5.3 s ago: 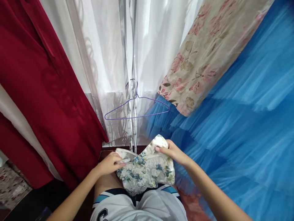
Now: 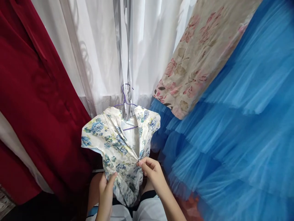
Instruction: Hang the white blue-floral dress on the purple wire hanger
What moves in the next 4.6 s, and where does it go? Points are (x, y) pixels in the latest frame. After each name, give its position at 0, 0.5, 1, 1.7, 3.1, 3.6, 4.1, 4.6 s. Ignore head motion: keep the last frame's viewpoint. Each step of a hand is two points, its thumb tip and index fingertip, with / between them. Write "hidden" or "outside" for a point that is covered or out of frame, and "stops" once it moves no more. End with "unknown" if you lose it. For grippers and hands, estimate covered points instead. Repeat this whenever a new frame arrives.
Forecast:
white blue-floral dress: (123, 152) (126, 147) (125, 145) (125, 141) (150, 176) (129, 146) (123, 136) (127, 140)
left hand: (116, 173)/(112, 167) (134, 166)/(135, 167) (127, 163)/(129, 164) (118, 109)/(119, 111) unknown
right hand: (139, 162)/(139, 168) (133, 163)/(136, 170) (127, 111)/(127, 114) (123, 120)/(127, 123) (154, 165)/(158, 169) (140, 109)/(139, 111) (138, 112)/(137, 112) (160, 119)/(155, 120)

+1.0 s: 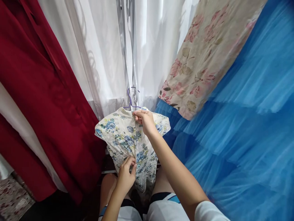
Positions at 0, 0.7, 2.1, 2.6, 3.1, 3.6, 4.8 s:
white blue-floral dress: (133, 146) (133, 142) (160, 177) (137, 147) (131, 137) (135, 141) (134, 157)
purple wire hanger: (131, 106) (131, 106) (131, 106) (131, 106) (131, 106) (131, 106) (143, 120)
left hand: (136, 164)/(137, 165) (126, 112)/(126, 114) unknown
right hand: (134, 113)/(134, 116) (130, 122)/(134, 125) (163, 165)/(167, 170) (146, 111)/(146, 112) (145, 113)/(144, 114) (167, 119)/(162, 121) (161, 140)/(162, 122)

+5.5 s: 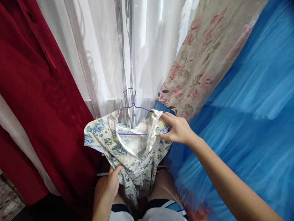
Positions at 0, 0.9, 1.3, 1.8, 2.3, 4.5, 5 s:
white blue-floral dress: (130, 155) (132, 154) (136, 154) (137, 143) (134, 150) (144, 179) (126, 151)
left hand: (123, 165)/(120, 158) (123, 184)/(122, 177) (116, 176)/(110, 171) (143, 169)/(143, 171) (136, 147)/(137, 141) unknown
right hand: (161, 132)/(158, 117) (135, 161)/(138, 166) (143, 157)/(143, 165) (140, 132)/(141, 139) (140, 117)/(140, 122) (161, 168)/(159, 165) (147, 137)/(147, 125)

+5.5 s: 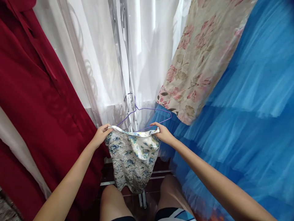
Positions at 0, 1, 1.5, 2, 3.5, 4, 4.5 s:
white blue-floral dress: (133, 155) (137, 154) (137, 155) (137, 156) hidden (128, 162) (129, 161)
purple wire hanger: (137, 117) (137, 117) (136, 116) (135, 115) (131, 120) stops
left hand: (114, 128)/(111, 132) (112, 124)/(114, 125) unknown
right hand: (154, 134)/(150, 126) (160, 125)/(161, 125) unknown

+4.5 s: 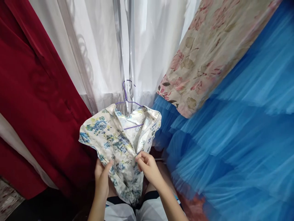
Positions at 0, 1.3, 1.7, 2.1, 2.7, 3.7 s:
white blue-floral dress: (124, 150) (124, 141) (128, 134) (133, 157) (152, 155) (134, 136)
left hand: (108, 160)/(101, 155) (122, 109)/(123, 112) (83, 120)/(86, 121) unknown
right hand: (136, 156)/(138, 163) (127, 118)/(131, 123) (126, 136)/(129, 140) (141, 158)/(143, 155) (163, 128)/(164, 128) (149, 110)/(146, 107)

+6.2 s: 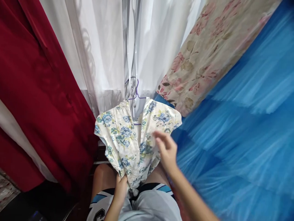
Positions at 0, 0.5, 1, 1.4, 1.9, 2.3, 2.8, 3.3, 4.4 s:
white blue-floral dress: hidden (131, 140) (132, 138) (137, 139) (137, 132) (136, 135) (139, 132) (138, 134) (155, 162)
right hand: (157, 139)/(154, 133) (140, 149)/(142, 157) (143, 153)/(143, 159) (142, 159)/(144, 165) (144, 132)/(142, 137) (140, 109)/(139, 113) (139, 116)/(141, 120) (141, 131)/(142, 135) (158, 135)/(155, 138)

